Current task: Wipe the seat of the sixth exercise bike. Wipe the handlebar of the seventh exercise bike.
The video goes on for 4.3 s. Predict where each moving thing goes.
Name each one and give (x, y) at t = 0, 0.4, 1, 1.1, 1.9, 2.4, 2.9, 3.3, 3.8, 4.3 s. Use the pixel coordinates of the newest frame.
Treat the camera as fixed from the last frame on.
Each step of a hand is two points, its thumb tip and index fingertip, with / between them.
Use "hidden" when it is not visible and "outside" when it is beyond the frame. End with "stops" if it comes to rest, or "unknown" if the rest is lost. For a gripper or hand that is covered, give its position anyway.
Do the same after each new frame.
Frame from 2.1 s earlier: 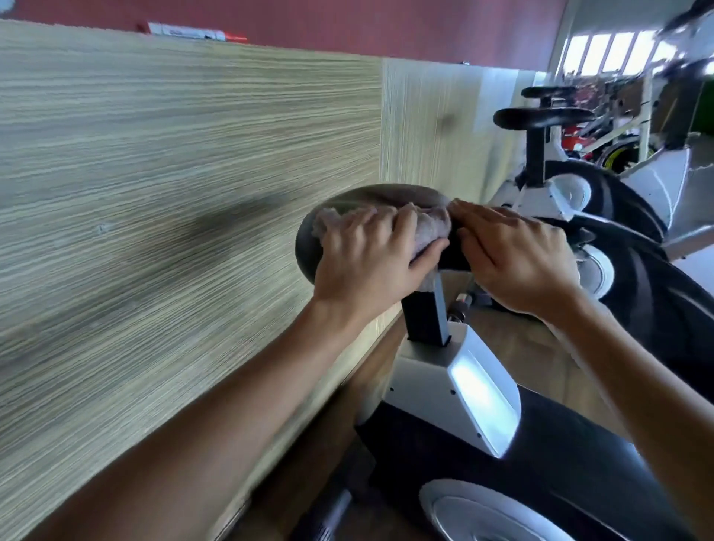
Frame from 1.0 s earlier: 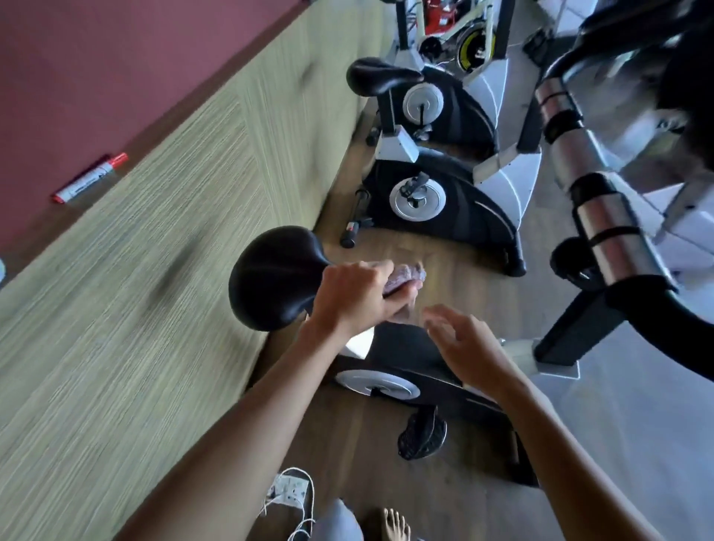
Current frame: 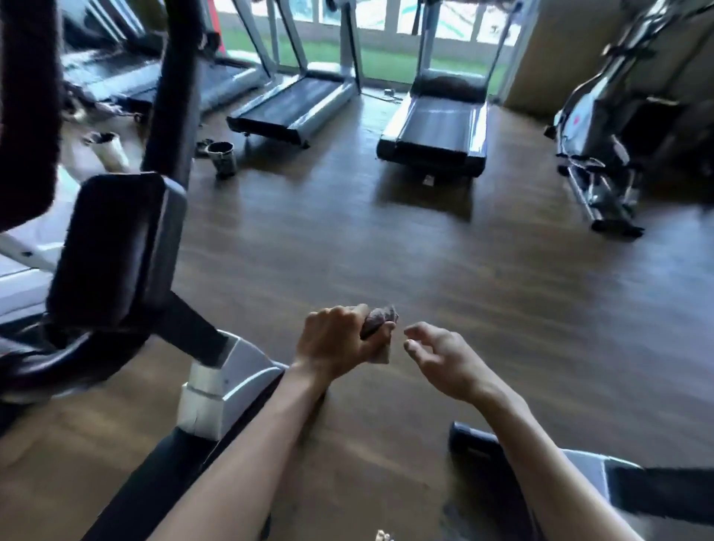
grey cleaning cloth: (378, 326) (515, 281) outside outside outside outside outside outside outside outside
left hand: (396, 322)/(364, 326) (535, 275)/(498, 289) outside outside outside outside outside outside outside outside
right hand: (408, 341)/(404, 335) (525, 300)/(513, 308) outside outside outside outside outside outside outside outside

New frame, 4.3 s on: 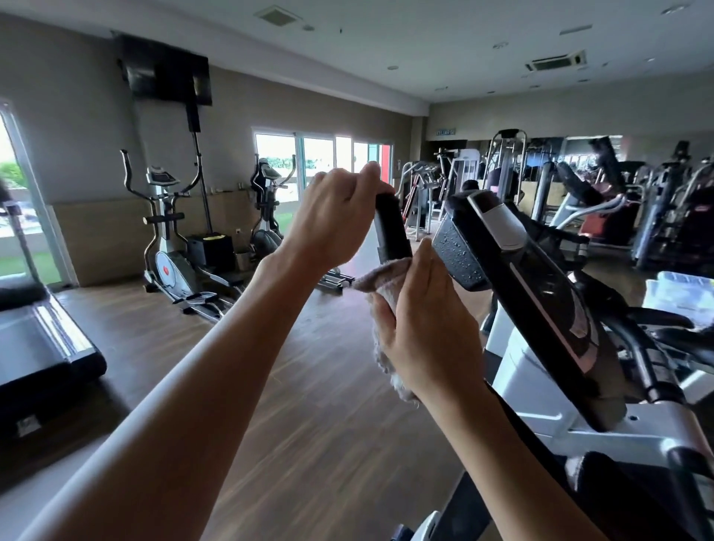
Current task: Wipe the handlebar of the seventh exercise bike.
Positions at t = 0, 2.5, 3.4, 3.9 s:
grey cleaning cloth: (390, 307) (407, 251) (407, 240) (405, 261)
left hand: (373, 160)/(385, 198) (420, 169)/(475, 226) (388, 201)/(393, 192) (385, 201)/(386, 188)
right hand: (380, 292)/(435, 246) (424, 249)/(385, 215) (416, 229)/(385, 196) (420, 243)/(390, 213)

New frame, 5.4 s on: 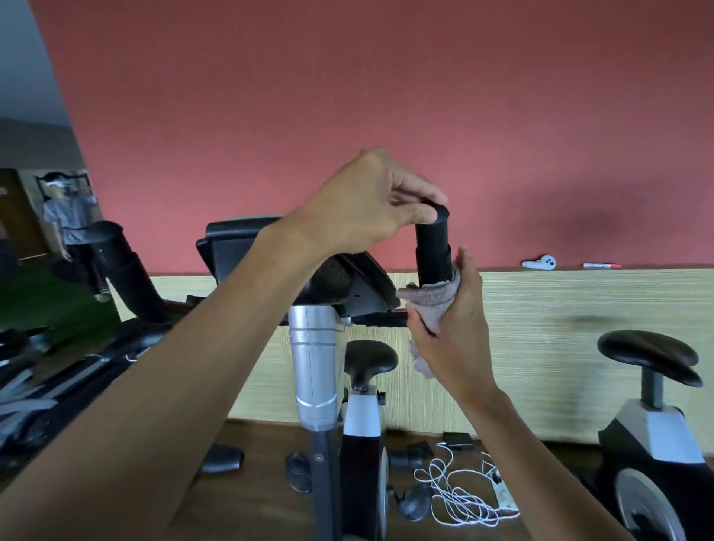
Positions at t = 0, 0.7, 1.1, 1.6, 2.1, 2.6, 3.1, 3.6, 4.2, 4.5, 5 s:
grey cleaning cloth: (431, 307) (433, 306) (438, 318) (437, 324) (428, 313) (431, 313) (439, 322) (442, 317) (450, 315) stops
left hand: (432, 219)/(444, 198) (454, 247)/(432, 246) (445, 260)/(417, 261) (435, 281)/(421, 297) (445, 295)/(443, 263) (443, 310)/(457, 269) (452, 311)/(457, 270) (453, 319)/(462, 281) (465, 324)/(458, 283) (466, 323)/(454, 281) (470, 318)/(458, 280)
right hand: (411, 308)/(466, 254) (405, 303)/(440, 252) (417, 325)/(450, 265) (416, 328)/(457, 276) (413, 312)/(474, 281) (415, 308)/(490, 288) (431, 326)/(487, 287) (426, 315)/(485, 297) (438, 310)/(487, 298) (440, 310)/(489, 301) (433, 310)/(486, 303)

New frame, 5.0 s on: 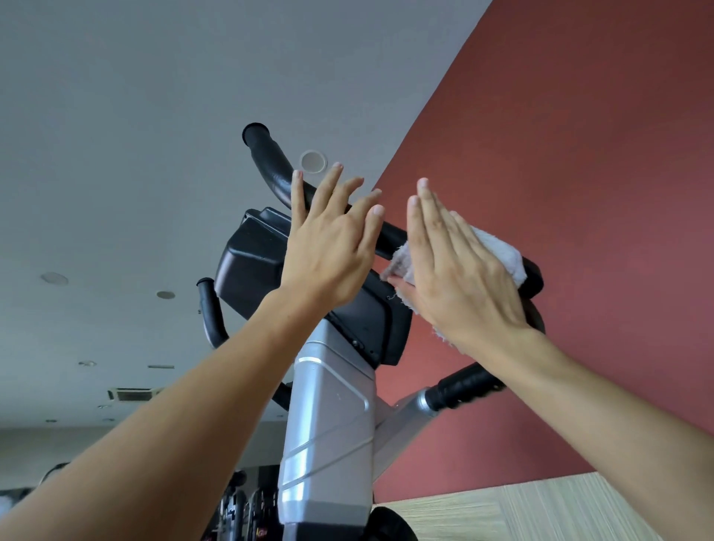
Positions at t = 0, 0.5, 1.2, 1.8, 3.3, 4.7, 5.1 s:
grey cleaning cloth: (457, 265) (492, 291) (511, 341) (514, 363) (485, 289) hidden (312, 177)
left hand: (371, 202)/(371, 189) (438, 235)/(438, 203) (466, 250)/(443, 214) (463, 247)/(446, 205) (361, 223)/(354, 196) (282, 161)/(285, 180) (279, 157)/(273, 182)
right hand: (400, 260)/(432, 191) (453, 283)/(494, 213) (490, 326)/(570, 282) (500, 346)/(577, 318) (447, 293)/(460, 216) unknown

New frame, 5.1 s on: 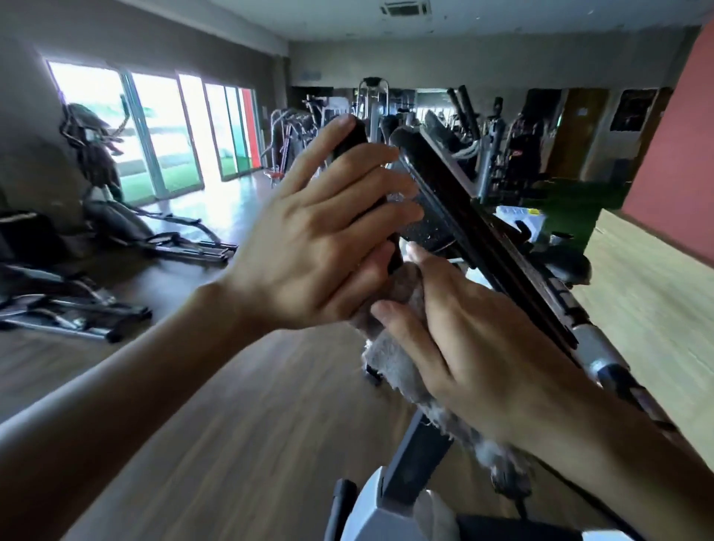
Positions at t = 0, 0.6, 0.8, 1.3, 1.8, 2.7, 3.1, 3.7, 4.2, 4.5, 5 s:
grey cleaning cloth: (407, 351) (449, 397) (435, 388) (490, 426) (521, 445) (518, 429) outside outside (674, 508) outside (706, 524)
left hand: (383, 228)/(397, 204) (376, 231)/(390, 212) (393, 241)/(394, 216) (406, 258)/(398, 245) (425, 272)/(405, 259) (433, 282)/(413, 290) (473, 322)/(452, 337) (489, 333)/(473, 335) (483, 338)/(471, 329) (488, 338)/(475, 326) (490, 340)/(475, 326)
right hand: (378, 312)/(403, 248) (422, 362)/(427, 287) (406, 343)/(415, 262) (480, 403)/(458, 293) (519, 432)/(480, 323) (490, 468)/(478, 310) (705, 357)/(655, 272) outside/(624, 367) (701, 491)/(598, 349) outside/(658, 408) outside/(624, 396)

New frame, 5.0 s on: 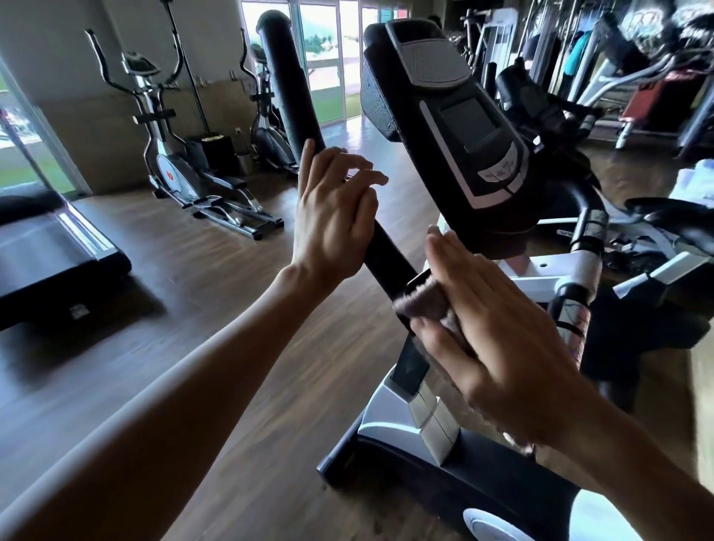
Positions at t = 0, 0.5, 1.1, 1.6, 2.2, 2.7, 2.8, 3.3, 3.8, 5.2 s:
grey cleaning cloth: (433, 312) (413, 307) (571, 365) (508, 399) (518, 395) (517, 399) (519, 401) (573, 363) (539, 379) (545, 373)
left hand: (363, 188)/(376, 188) (361, 190)/(374, 193) (463, 220)/(461, 235) (477, 244)/(463, 266) (482, 257)/(463, 281) (478, 261)/(459, 283) (477, 260)/(459, 282) (485, 260)/(455, 277) (484, 266)/(452, 280) (496, 287)/(446, 295)
right hand: (412, 307)/(425, 231) (393, 304)/(423, 232) (549, 316)/(563, 290) (538, 350)/(508, 318) (493, 387)/(503, 322) (501, 398)/(505, 331) (498, 403)/(503, 336) (561, 351)/(559, 323) (532, 362)/(515, 357) (541, 353)/(528, 355)

